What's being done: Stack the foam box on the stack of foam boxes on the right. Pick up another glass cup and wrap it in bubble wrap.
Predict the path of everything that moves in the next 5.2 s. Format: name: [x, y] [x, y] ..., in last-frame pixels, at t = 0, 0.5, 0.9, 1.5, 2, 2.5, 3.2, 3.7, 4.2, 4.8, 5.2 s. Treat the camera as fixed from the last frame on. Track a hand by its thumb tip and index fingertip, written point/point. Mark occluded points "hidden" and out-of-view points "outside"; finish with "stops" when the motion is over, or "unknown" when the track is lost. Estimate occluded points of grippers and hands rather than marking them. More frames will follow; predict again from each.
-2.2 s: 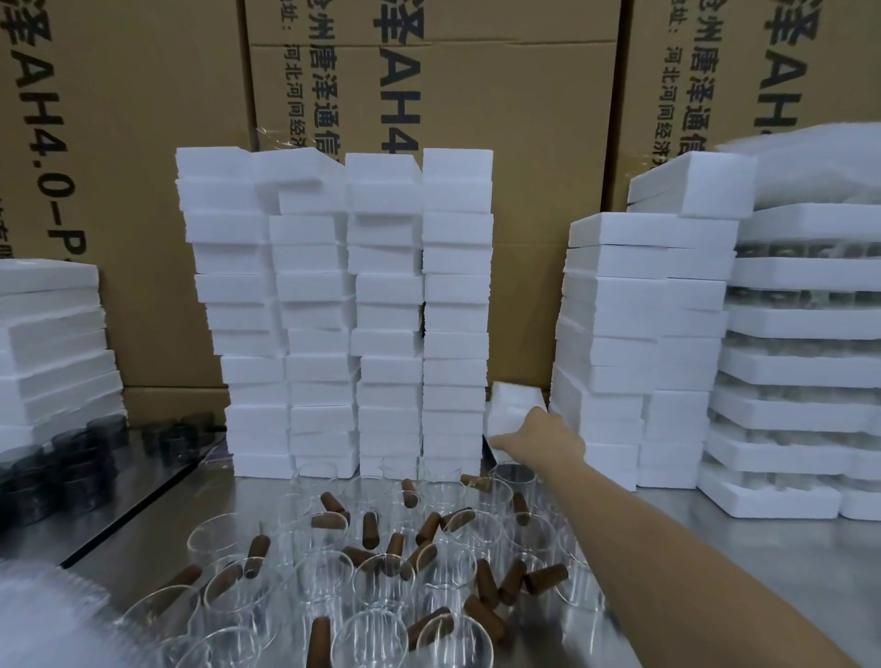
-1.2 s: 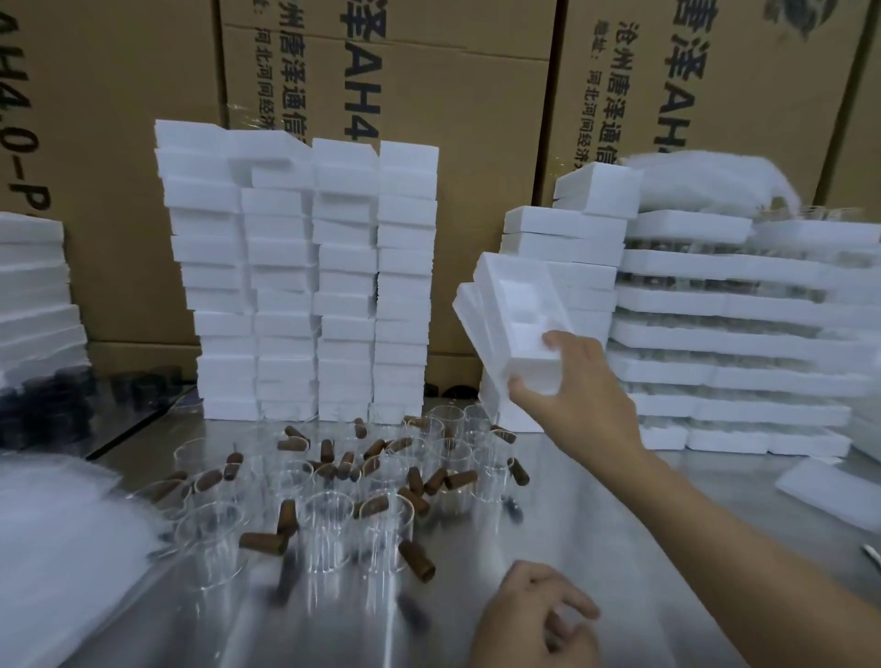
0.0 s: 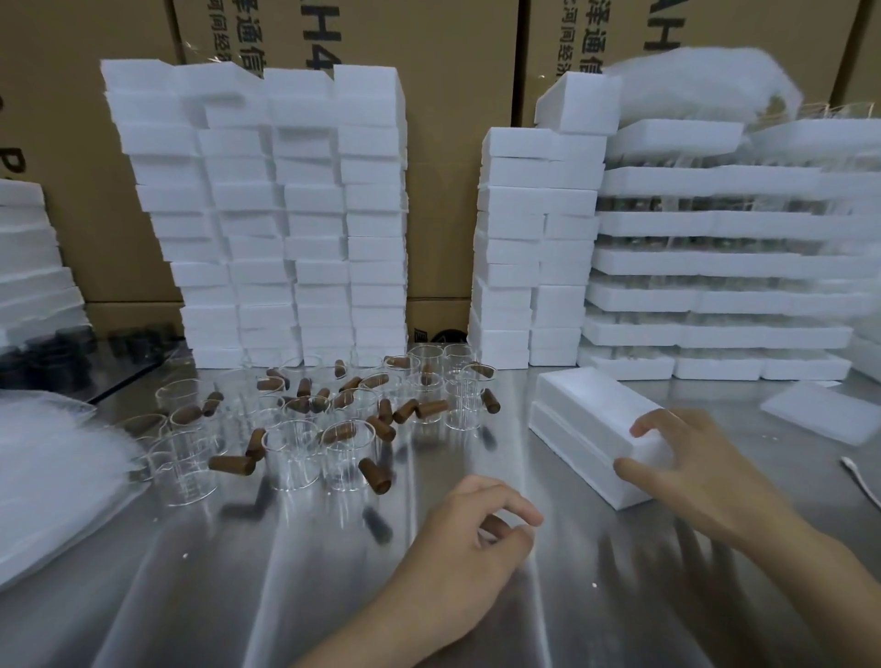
white foam box half: [606, 416] [596, 425] [590, 425] [595, 430] [546, 428] [547, 479] [573, 461] [582, 472] stops
bubble wrap bag: hidden hidden hidden hidden hidden hidden outside [323, 430] outside [419, 658] [419, 658]
glass cup with wooden handle: [347, 457] [347, 457] [347, 457] [347, 457] [347, 457] [347, 457] [347, 457] [347, 457] [347, 457] [350, 450] [392, 438]
left hand: [527, 528]/[547, 521] [528, 528]/[548, 527] [526, 524]/[542, 527] [528, 529]/[545, 532] [522, 525]/[542, 530] [416, 407]/[439, 410] outside [298, 471]/[342, 422] outside/[465, 577] [390, 459]/[372, 510] [397, 442]/[394, 480]
right hand: [618, 463]/[630, 435] [605, 473]/[632, 434] [613, 476]/[630, 433] [627, 484]/[631, 433] [574, 471]/[592, 437] [577, 482]/[593, 471] [579, 476]/[615, 472] [581, 470]/[614, 461] [581, 466]/[611, 457] [582, 467]/[611, 459] [582, 468]/[608, 448]

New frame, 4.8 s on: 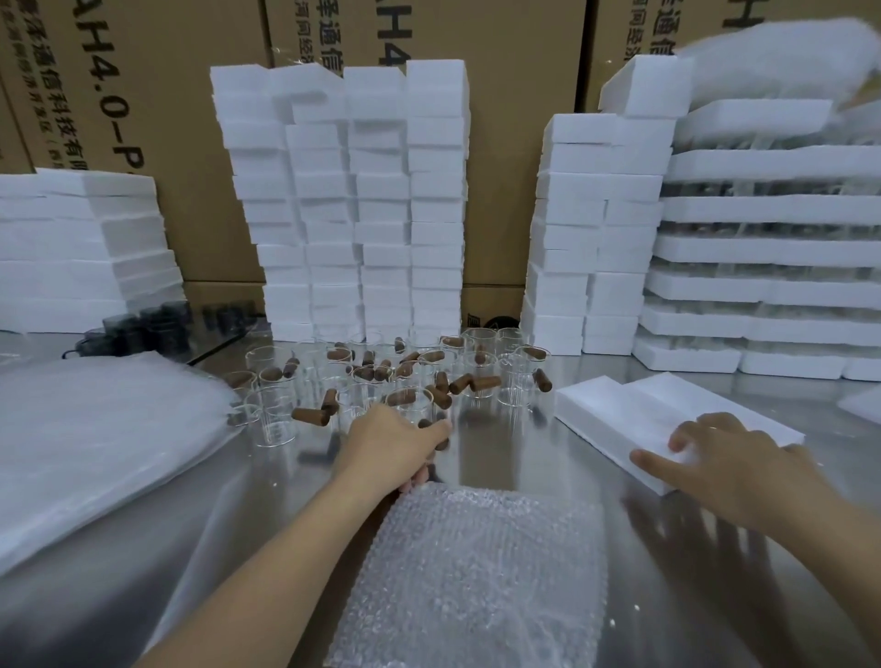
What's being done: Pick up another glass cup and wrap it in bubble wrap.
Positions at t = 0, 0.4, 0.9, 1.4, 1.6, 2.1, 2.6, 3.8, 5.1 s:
glass cup with wooden handle: [409, 415] [449, 404] [498, 304] [485, 295] [461, 287] [432, 301] [458, 299] [579, 401] [549, 388]
left hand: [447, 421]/[430, 465] [456, 403]/[452, 438] [504, 374]/[508, 377] [505, 370]/[514, 379] [462, 357]/[487, 379] [440, 348]/[420, 399] [436, 332]/[456, 375] [537, 431]/[549, 404] [526, 402]/[544, 408]
right hand: [632, 441]/[663, 440] [632, 442]/[660, 428] [491, 514]/[508, 491] [491, 525]/[510, 503] [491, 523]/[511, 503] [493, 523]/[509, 501] [490, 525]/[506, 501] [535, 434]/[567, 356] [551, 430]/[570, 359]

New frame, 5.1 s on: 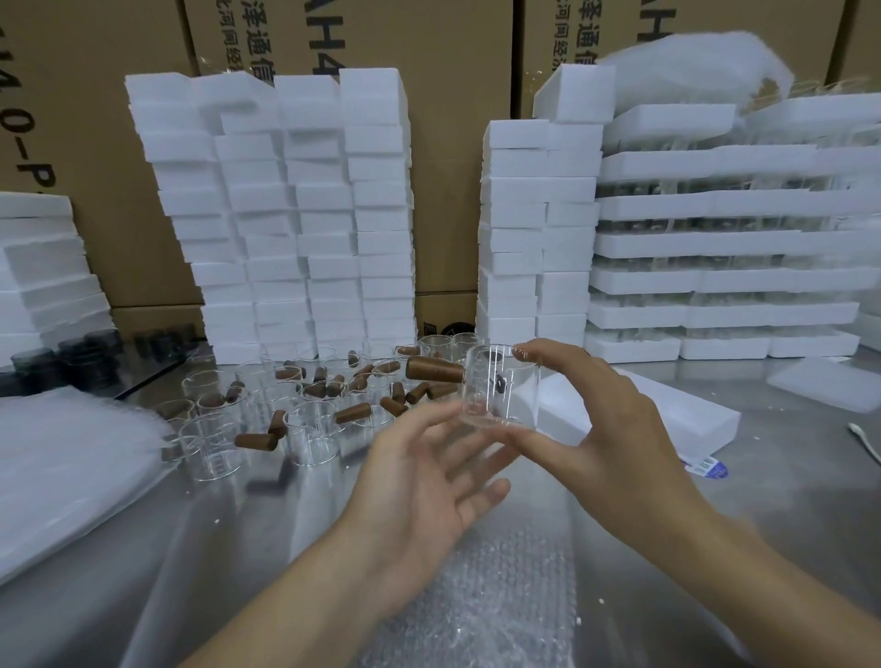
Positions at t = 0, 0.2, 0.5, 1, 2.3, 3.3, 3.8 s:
bubble wrap bag: [485, 590] [485, 590] [485, 590] [485, 590] [428, 583] [446, 489] [494, 403]
glass cup with wooden handle: [501, 387] [509, 391] [508, 395] [478, 395] [541, 371] [481, 479] [495, 403]
left hand: [477, 402]/[497, 407] [498, 412]/[497, 407] [487, 410]/[501, 408] [489, 433]/[452, 371] [517, 491]/[476, 495] [488, 436]/[494, 439] [443, 377]/[440, 362]
right hand: [504, 429]/[518, 355] [502, 432]/[519, 348] [494, 437]/[509, 360] [506, 431]/[504, 440] [554, 393]/[549, 424] [502, 460]/[529, 497] [524, 412]/[492, 412]

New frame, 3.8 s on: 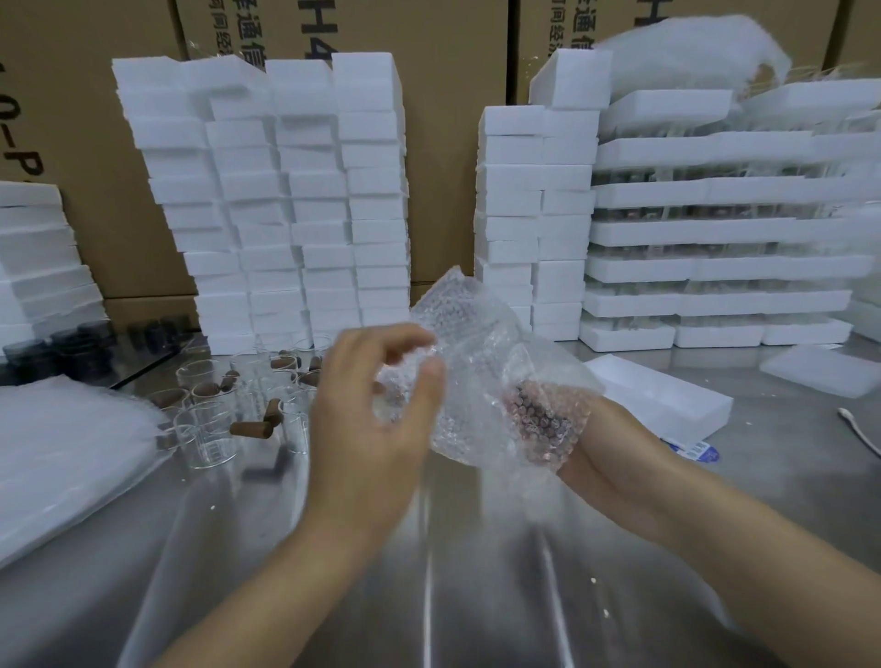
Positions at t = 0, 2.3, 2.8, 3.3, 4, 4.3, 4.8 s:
bubble wrap bag: [485, 379] [538, 453] [541, 457] [476, 396] [487, 410] [478, 382] [474, 412]
glass cup with wooden handle: [489, 388] [482, 411] [480, 415] [434, 375] [456, 396] [453, 389] [467, 412]
left hand: [436, 360]/[434, 346] [486, 453]/[463, 383] [481, 437]/[467, 394] [430, 370]/[433, 365] [461, 400]/[465, 402] [460, 392]/[460, 393] [468, 400]/[476, 408]

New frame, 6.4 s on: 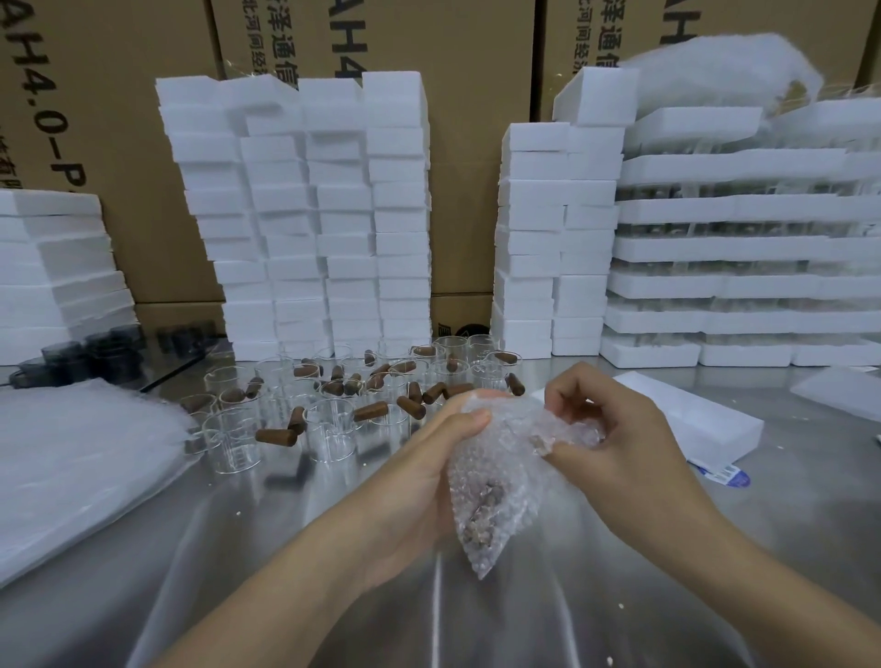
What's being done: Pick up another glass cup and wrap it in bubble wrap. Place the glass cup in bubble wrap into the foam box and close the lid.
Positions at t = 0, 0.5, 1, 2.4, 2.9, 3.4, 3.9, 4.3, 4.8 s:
white foam box half: [603, 403] [603, 403] [603, 403] [536, 475] [507, 496] [503, 494] stops
white foam box half: [695, 417] [695, 417] [695, 417] [695, 417] [695, 417] [695, 417] [695, 417] [673, 415] [528, 351]
bubble wrap bag: [498, 466] [479, 454] [492, 468] [462, 416] [480, 438] [476, 443] [480, 455] stops
glass cup with wooden handle: [493, 443] [478, 426] [489, 436] [446, 415] [465, 436] [457, 440] [458, 452] stops
left hand: [492, 417]/[515, 403] [464, 395]/[484, 384] [487, 411]/[503, 397] [484, 436]/[463, 400] [492, 475]/[467, 416] [458, 470]/[458, 398] [474, 446]/[466, 395] [478, 457]/[465, 395] [445, 414]/[430, 333]
right hand: [540, 448]/[544, 417] [521, 435]/[490, 410] [518, 450]/[491, 442] [595, 508]/[589, 494] [572, 512]/[544, 495] [564, 508]/[542, 494] [538, 502]/[515, 439] [674, 442]/[675, 406] [585, 401]/[562, 372]

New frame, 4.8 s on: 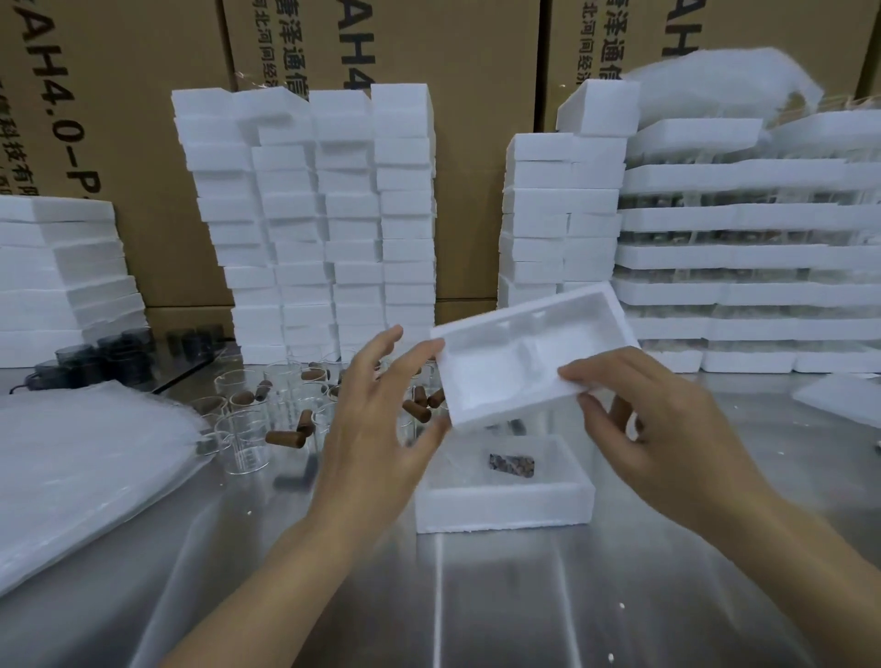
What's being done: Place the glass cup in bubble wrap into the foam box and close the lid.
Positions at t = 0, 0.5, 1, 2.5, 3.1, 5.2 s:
white foam box half: [533, 357] [513, 378] [504, 378] [499, 442] [502, 442] hidden
left hand: [451, 417]/[437, 339] [443, 410]/[429, 340] [437, 374]/[413, 341] [424, 412]/[429, 434] [428, 415]/[421, 443] unknown
right hand: [587, 405]/[565, 377] [581, 401]/[563, 373] [578, 399]/[568, 344] [568, 422]/[547, 412] [561, 438]/[548, 404] unknown

